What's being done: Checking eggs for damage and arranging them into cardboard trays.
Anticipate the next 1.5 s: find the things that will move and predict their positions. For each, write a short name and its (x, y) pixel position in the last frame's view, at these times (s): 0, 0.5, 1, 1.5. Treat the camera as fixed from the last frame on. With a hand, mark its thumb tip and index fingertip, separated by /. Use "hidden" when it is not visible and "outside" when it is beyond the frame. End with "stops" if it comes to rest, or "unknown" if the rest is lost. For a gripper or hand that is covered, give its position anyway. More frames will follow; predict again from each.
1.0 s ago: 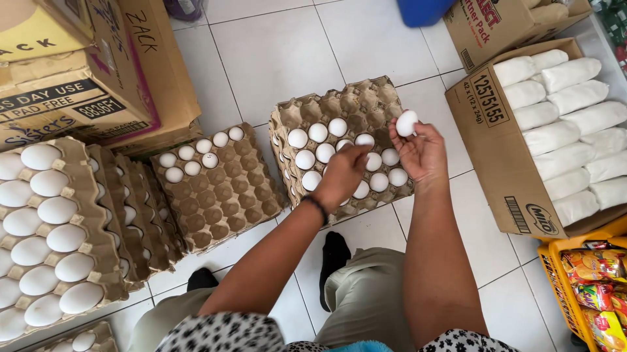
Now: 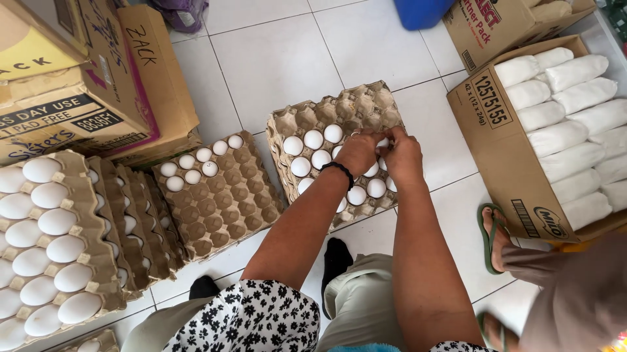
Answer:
left hand: (374, 151)/(386, 135) (318, 170)/(335, 150) (254, 181)/(259, 169) (215, 193)/(216, 186)
right hand: (380, 151)/(387, 135) (377, 150)/(386, 134) (249, 175)/(245, 169) (207, 191)/(201, 165)

